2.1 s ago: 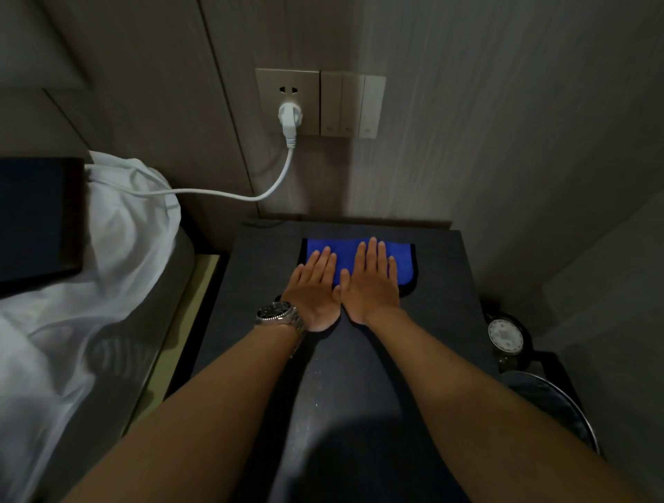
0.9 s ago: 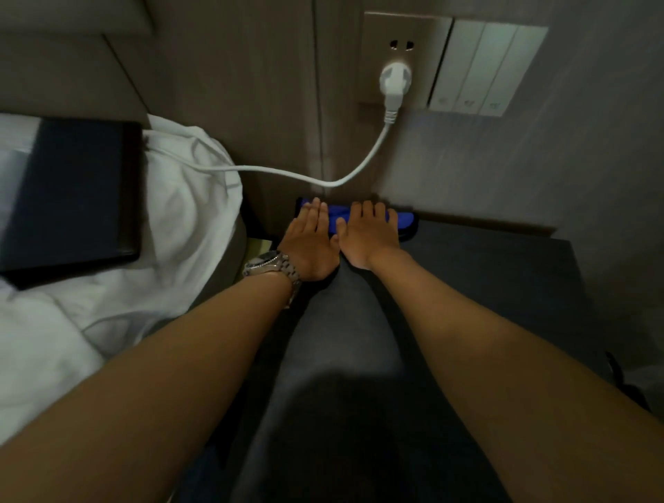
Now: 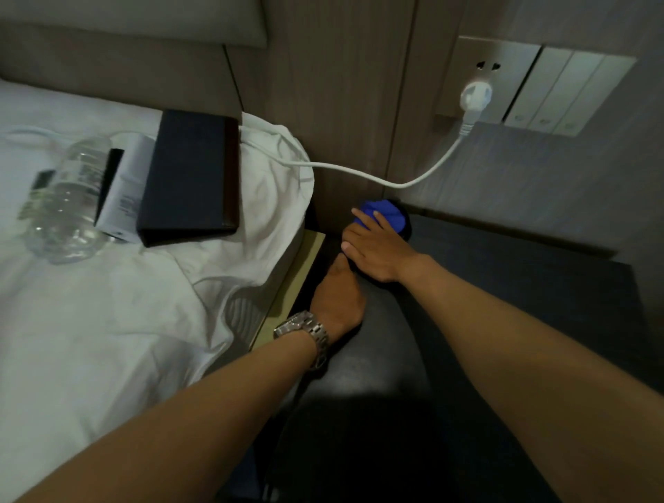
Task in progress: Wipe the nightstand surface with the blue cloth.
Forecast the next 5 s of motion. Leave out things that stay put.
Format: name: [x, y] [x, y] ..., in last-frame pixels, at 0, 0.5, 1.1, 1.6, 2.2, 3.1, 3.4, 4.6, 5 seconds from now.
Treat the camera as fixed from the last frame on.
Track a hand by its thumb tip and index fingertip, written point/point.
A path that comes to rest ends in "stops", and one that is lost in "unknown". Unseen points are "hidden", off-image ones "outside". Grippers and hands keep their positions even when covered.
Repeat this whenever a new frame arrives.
blue cloth: [381, 217] [362, 266] [340, 338] [325, 392] [322, 454] outside outside outside [639, 420]
left hand: [354, 283]/[344, 259] [341, 347]/[330, 329] [315, 428]/[304, 393] [302, 497]/[287, 445] outside outside outside outside [655, 477]/outside
right hand: [345, 241]/[344, 243] [325, 301]/[325, 297] [297, 376]/[297, 364] [273, 440]/[278, 419] [312, 493]/[308, 431] outside/[482, 501] outside outside/[644, 476] [661, 429]/[639, 398]

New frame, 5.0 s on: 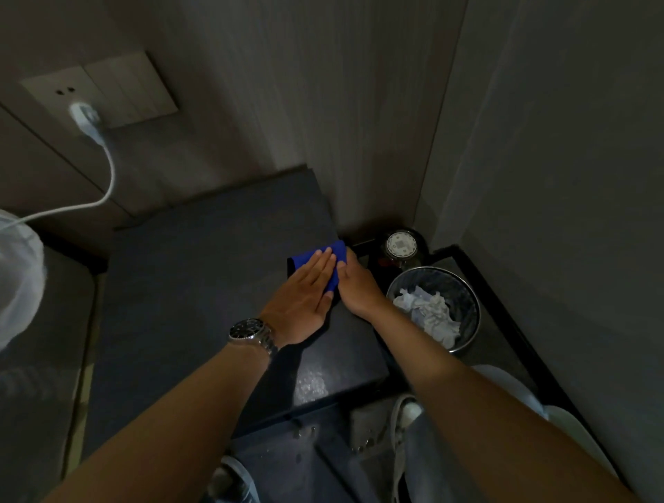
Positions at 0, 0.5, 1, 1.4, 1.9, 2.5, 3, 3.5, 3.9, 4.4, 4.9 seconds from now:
blue cloth: [324, 261] [308, 219] [295, 188] [284, 179] [264, 187] [199, 207] [141, 226] [121, 240] [82, 263] outside outside
left hand: [332, 288]/[331, 252] [315, 241]/[314, 209] [304, 206]/[300, 178] [296, 191]/[289, 168] [276, 196]/[264, 178] [205, 220]/[189, 200] [154, 243]/[134, 226] [117, 256]/[98, 237] outside outside outside
right hand: [337, 259]/[336, 247] [322, 218]/[325, 209] [311, 187]/[314, 181] [300, 174]/[302, 177] [274, 180]/[278, 185] [198, 200]/[205, 204] [143, 220]/[146, 210] [111, 224]/[112, 220] [76, 239]/[69, 242] outside outside

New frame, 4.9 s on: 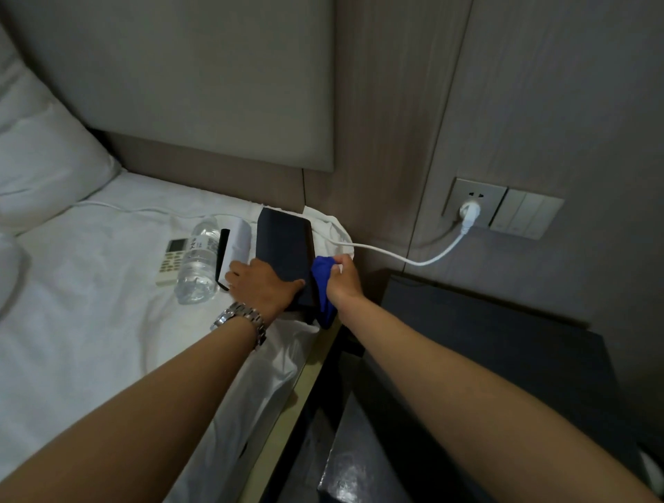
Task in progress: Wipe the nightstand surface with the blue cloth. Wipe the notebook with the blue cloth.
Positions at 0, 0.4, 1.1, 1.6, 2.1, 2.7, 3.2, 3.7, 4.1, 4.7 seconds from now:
blue cloth: [324, 283] [331, 307] [433, 301] [429, 288] [434, 365] [555, 370] [625, 382] [510, 383] [520, 361] [533, 304]
dark notebook with brown spine: [284, 254] [294, 270] [378, 354] [441, 358] [418, 356] [429, 318] [483, 330] [461, 363] [475, 411] [504, 436]
left hand: [304, 281]/[258, 270] [292, 278]/[258, 274] [382, 357]/[390, 360] [451, 337]/[462, 351] [394, 332]/[449, 353] [478, 321]/[436, 309] [488, 349]/[475, 327] [459, 326]/[532, 388] [484, 363]/[563, 401] [525, 390]/[557, 403]
right hand: [339, 265]/[329, 263] [346, 289]/[335, 287] [440, 289]/[433, 272] [434, 293]/[417, 302] [439, 379]/[417, 361] [564, 391]/[546, 362] [591, 382]/[527, 349] [502, 420]/[492, 355] [498, 391]/[513, 326] [526, 314]/[524, 276]

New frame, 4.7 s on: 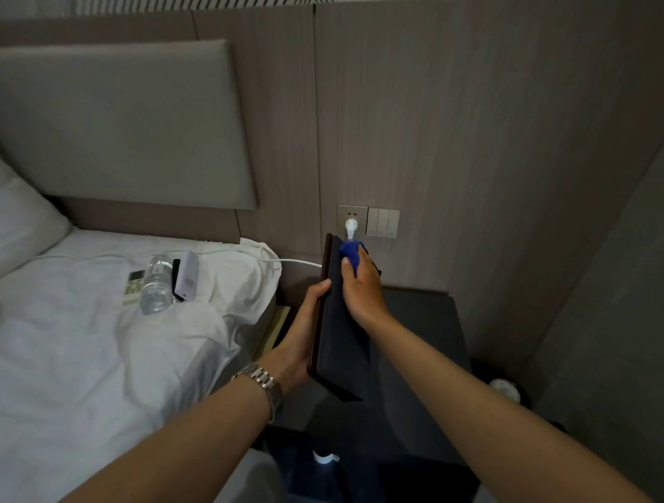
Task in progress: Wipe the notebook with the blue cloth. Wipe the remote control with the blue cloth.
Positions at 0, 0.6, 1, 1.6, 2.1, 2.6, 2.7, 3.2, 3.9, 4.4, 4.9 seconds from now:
blue cloth: [351, 255] [364, 267] [363, 296] [346, 330] [333, 323] [335, 308] [335, 308] [324, 294] [217, 292] [209, 296] [245, 302]
dark notebook with brown spine: [340, 319] [340, 327] [336, 335] [321, 336] [320, 321] [321, 308] [322, 307] [322, 300] stops
left hand: [331, 283]/[358, 295] [333, 303]/[355, 324] [323, 318]/[332, 328] [316, 331]/[305, 325] [314, 315]/[307, 304] [317, 301]/[309, 292] [317, 301]/[310, 293] [298, 295]/[296, 284] [195, 297]/[181, 283] [190, 292]/[175, 286] [192, 281]/[186, 270]
right hand: [341, 257]/[350, 244] [369, 262]/[363, 259] [358, 302]/[352, 303] [335, 328]/[340, 338] [331, 319]/[340, 310] [334, 305]/[342, 301] [334, 305]/[342, 301] [321, 294]/[328, 282] [211, 294]/[220, 284] [200, 297]/[209, 290] [240, 302]/[251, 300]

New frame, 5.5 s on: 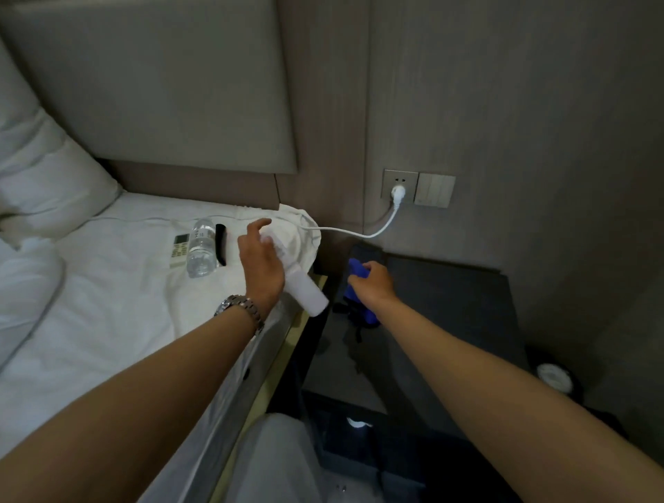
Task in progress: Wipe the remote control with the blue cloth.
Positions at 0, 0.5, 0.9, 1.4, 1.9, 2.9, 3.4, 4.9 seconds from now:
blue cloth: [358, 290] [404, 336] [414, 316] [423, 271] [379, 291] [367, 344] [419, 307] [384, 346]
white TV remote control: [297, 278] [370, 314] [385, 303] [402, 326] [382, 311] [341, 308] [369, 326] [363, 339]
left hand: [265, 230]/[270, 222] [375, 256]/[352, 256] [391, 277]/[395, 293] [405, 295]/[424, 307] [374, 294]/[394, 294] [320, 293]/[347, 295] [381, 300]/[382, 308] [363, 301]/[390, 327]
right hand: [349, 278]/[355, 273] [371, 318]/[377, 312] [389, 309]/[396, 306] [424, 282]/[421, 266] [389, 304]/[377, 285] [387, 368]/[365, 338] [429, 300]/[424, 284] [378, 345]/[368, 338]

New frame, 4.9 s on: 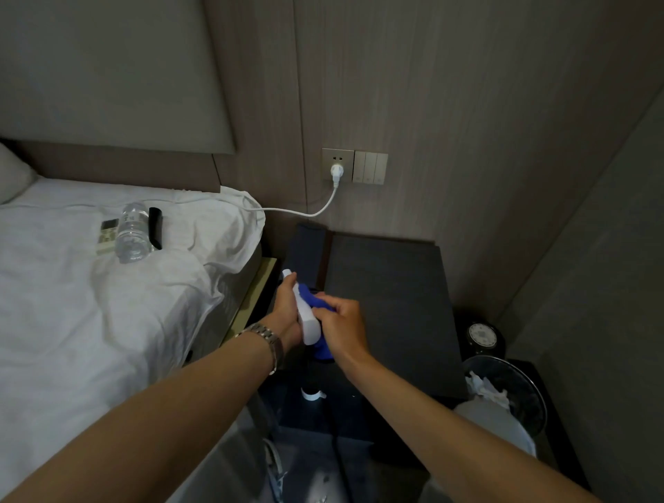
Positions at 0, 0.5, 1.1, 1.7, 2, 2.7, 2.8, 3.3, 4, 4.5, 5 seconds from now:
blue cloth: [316, 309] [327, 335] [336, 321] [342, 297] [342, 291] [342, 289] [342, 289] [329, 269] [209, 251] [201, 253] [205, 257]
white TV remote control: [302, 308] [290, 313] [316, 278] [337, 258] [336, 252] [337, 248] [337, 248] [332, 236] [323, 249] stops
slim black remote control: [156, 228] [156, 228] [156, 228] [156, 228] [156, 228] [156, 228] [156, 228] [156, 228] [156, 228] [160, 217] [174, 219]
left hand: [299, 271]/[325, 294] [278, 281]/[299, 300] [321, 270]/[318, 277] [331, 263]/[332, 261] [330, 258]/[329, 262] [331, 261]/[329, 247] [332, 262]/[328, 246] [308, 245]/[302, 236] [186, 242]/[173, 223] [176, 250]/[170, 233] [169, 243]/[167, 234]
right hand: [311, 309]/[302, 303] [338, 330]/[320, 329] [320, 288]/[325, 288] [336, 271]/[336, 271] [337, 264]/[337, 267] [338, 262]/[337, 264] [338, 261]/[338, 264] [331, 237]/[333, 246] [213, 243]/[214, 233] [200, 251]/[202, 238] [217, 256]/[209, 244]

